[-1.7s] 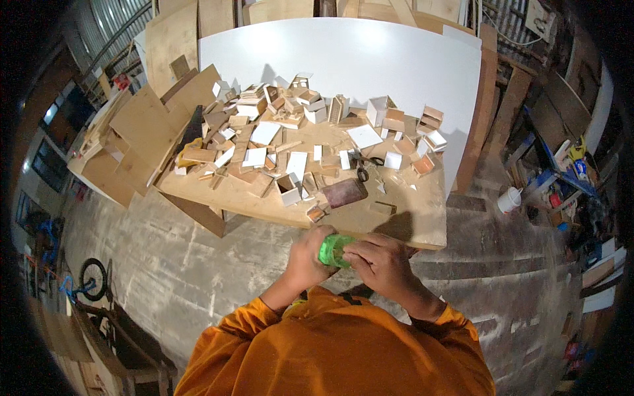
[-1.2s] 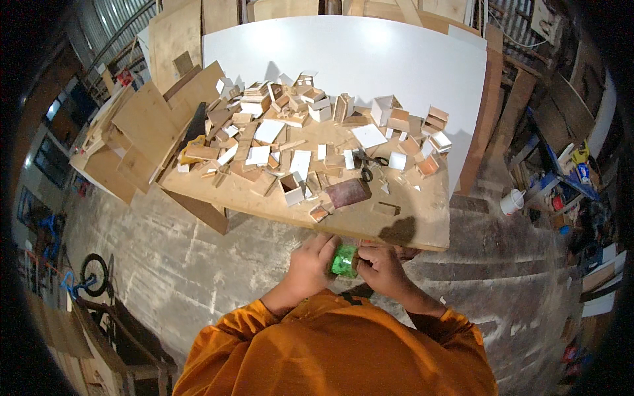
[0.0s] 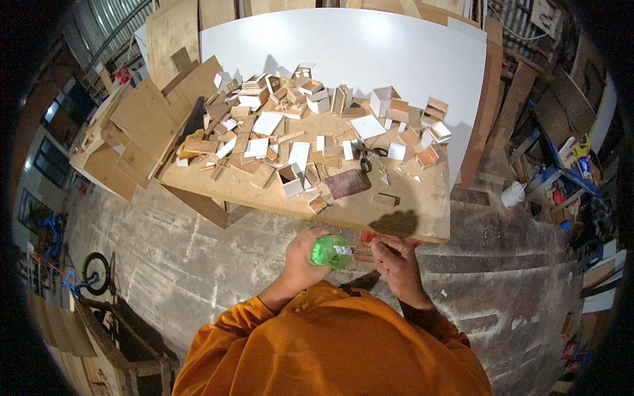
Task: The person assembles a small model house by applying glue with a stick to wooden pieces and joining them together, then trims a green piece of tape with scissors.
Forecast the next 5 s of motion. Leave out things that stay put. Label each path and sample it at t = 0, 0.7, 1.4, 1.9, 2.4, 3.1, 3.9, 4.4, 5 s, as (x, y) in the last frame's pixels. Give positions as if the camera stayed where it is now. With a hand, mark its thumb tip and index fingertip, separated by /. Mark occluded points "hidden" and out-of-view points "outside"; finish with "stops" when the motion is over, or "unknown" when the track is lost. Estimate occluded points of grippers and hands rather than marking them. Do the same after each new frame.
green plastic glue cup: (331, 251) (322, 263) (326, 264) (312, 253) (328, 249) (388, 207) (378, 204) stops
wooden glue stick: (358, 250) (346, 262) (342, 257) (340, 255) (382, 241) (446, 269) (418, 251) (399, 252) (386, 251)
left hand: (333, 259)/(326, 233) (332, 262)/(319, 239) (323, 268)/(322, 243) (318, 262)/(306, 237) (333, 264)/(328, 242) (392, 217)/(384, 195) (307, 213)/(303, 191) (314, 216)/(317, 195) (323, 215)/(324, 196)
right hand: (375, 245)/(368, 251) (361, 265)/(359, 254) (342, 265)/(342, 261) (353, 246)/(346, 252) (394, 237)/(391, 242) (454, 269)/(450, 269) (428, 252)/(423, 253) (411, 252)/(406, 250) (398, 251)/(393, 249)

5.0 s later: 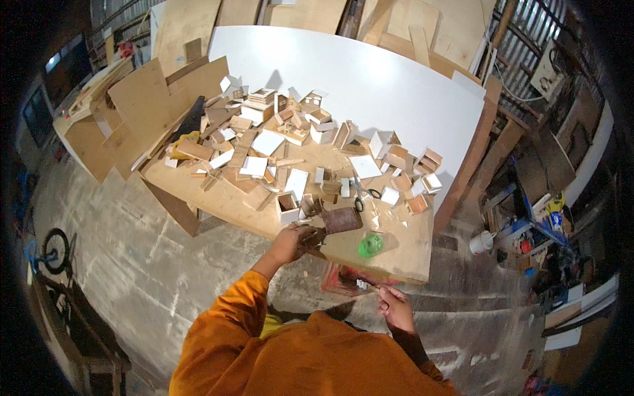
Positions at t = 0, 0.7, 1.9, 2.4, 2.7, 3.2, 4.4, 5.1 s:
wooden glue stick: (371, 288) (350, 270) (355, 289) (356, 295) (358, 296) (354, 300) (368, 289) (349, 285)
small wooden roof piece: (313, 238) (326, 260) (325, 280) (327, 287) (325, 292) (322, 300) (325, 295) (331, 301)
left hand: (311, 246)/(314, 228) (327, 273)/(324, 253) (327, 293)/(320, 258) (326, 302)/(320, 262) (324, 308)/(320, 267) (322, 315)/(321, 274) (320, 311)/(327, 275) (323, 303)/(338, 298)
right hand: (383, 289)/(377, 287) (365, 277)/(360, 270) (368, 294)/(366, 286) (371, 300)/(370, 295) (371, 303)/(370, 299) (365, 309)/(365, 305) (382, 295)/(383, 286) (368, 282)/(357, 280)

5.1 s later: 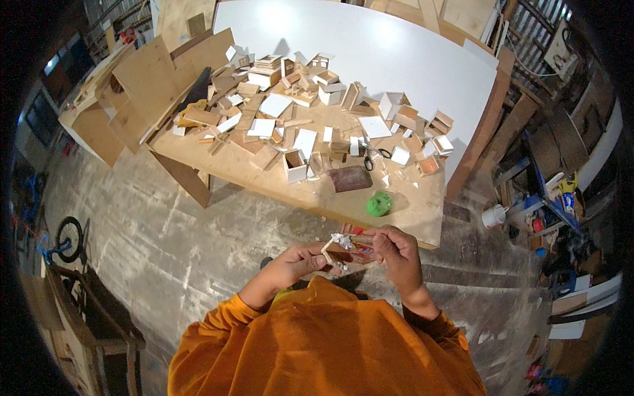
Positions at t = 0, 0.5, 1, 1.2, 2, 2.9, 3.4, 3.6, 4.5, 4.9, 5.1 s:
wooden glue stick: (356, 240) (356, 248) (357, 247) (360, 246) (356, 253) (381, 221) (392, 199) (380, 196) (353, 227) (361, 228) (362, 231)
small wooden roof piece: (336, 254) (333, 269) (341, 271) (341, 271) (342, 271) (335, 256) (323, 241) (321, 237) (340, 244) stops
left hand: (328, 259)/(344, 254) (319, 251)/(334, 258) (325, 255)/(335, 261) (320, 259)/(333, 260) (321, 263)/(347, 251) (321, 259)/(330, 240) (315, 250)/(313, 226) (312, 246)/(310, 224) (327, 246)/(329, 231) (328, 250)/(331, 235) (330, 254)/(332, 236)
right hand: (376, 236)/(364, 235) (373, 237)/(364, 242) (375, 243)/(368, 241) (376, 244)/(369, 242) (368, 254)/(365, 246) (393, 228)/(392, 222) (401, 200)/(402, 195) (392, 201)/(394, 198) (367, 232)/(370, 224) (374, 233)/(377, 226) (376, 237)/(379, 229)

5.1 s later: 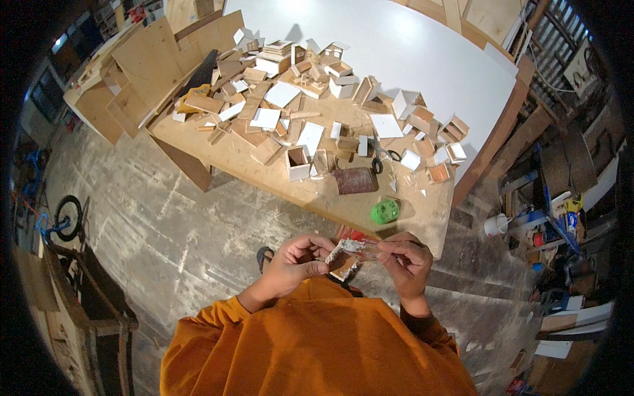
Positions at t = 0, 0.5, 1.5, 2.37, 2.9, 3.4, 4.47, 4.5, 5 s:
wooden glue stick: (364, 247) (355, 253) (366, 268) (349, 268) (354, 263) (360, 266) (368, 268) (370, 265) (363, 270)
small wooden roof piece: (342, 262) (339, 275) (331, 284) (332, 285) (331, 282) (332, 278) (334, 284) (333, 284) (321, 269)
left hand: (327, 269)/(331, 249) (324, 272)/(333, 254) (318, 283)/(325, 267) (316, 289)/(323, 270) (318, 288)/(323, 273) (323, 289)/(326, 273) (319, 289)/(326, 273) (318, 288)/(325, 272) (304, 273)/(313, 258)
right hand: (377, 254)/(381, 246) (369, 259)/(373, 252) (383, 269)/(385, 269) (367, 258)/(355, 258) (372, 254)/(366, 254) (382, 259)/(381, 254) (390, 257)/(381, 256) (391, 256)/(382, 254) (384, 266)/(380, 257)

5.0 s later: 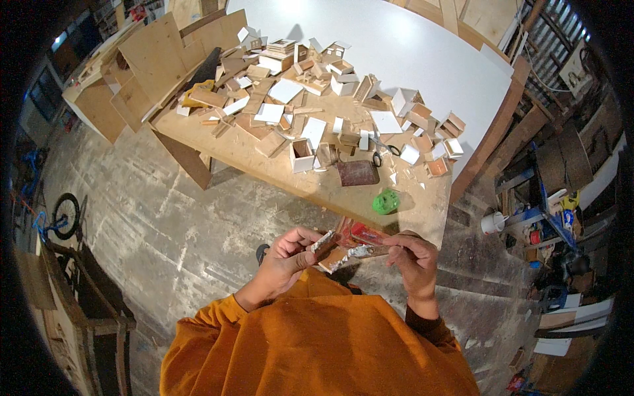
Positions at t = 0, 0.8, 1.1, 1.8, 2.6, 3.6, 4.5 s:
wooden glue stick: (371, 250) (368, 251) (378, 244) (360, 240) (399, 205) (394, 200) hidden
small wooden roof piece: (329, 252) (326, 242) (328, 243) (339, 247) (325, 238) (316, 226) (317, 155)
left hand: (313, 256)/(320, 242) (307, 243)/(316, 227) (311, 246)/(319, 230) (325, 259)/(327, 241) (310, 237)/(318, 226) (317, 240)/(297, 192) (286, 218)/(268, 173)
right hand: (390, 248)/(385, 241) (387, 249)/(385, 242) (396, 244)/(393, 237) (374, 247)/(373, 239) (409, 213)/(411, 209) (328, 236)/(322, 216) (322, 162)/(320, 142)

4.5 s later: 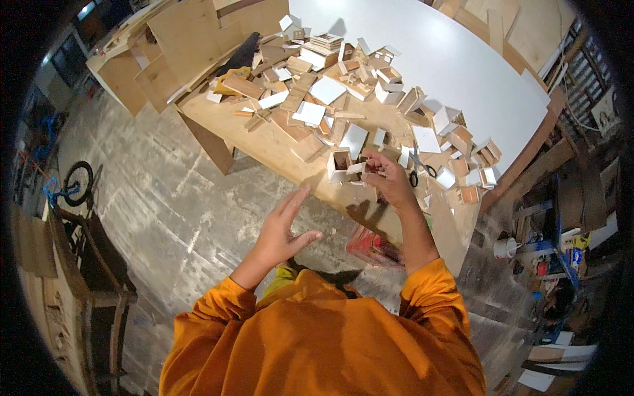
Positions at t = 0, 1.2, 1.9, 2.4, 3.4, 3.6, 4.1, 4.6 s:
white open-topped model house body: (340, 165) (346, 181) (346, 186) stops
left hand: (320, 235)/(308, 186) (332, 192)/(348, 155) (343, 196)/(345, 168) stops
right hand: (362, 178)/(363, 156) (372, 184)/(377, 170) (354, 183)/(365, 168) (356, 183)/(363, 169) stops

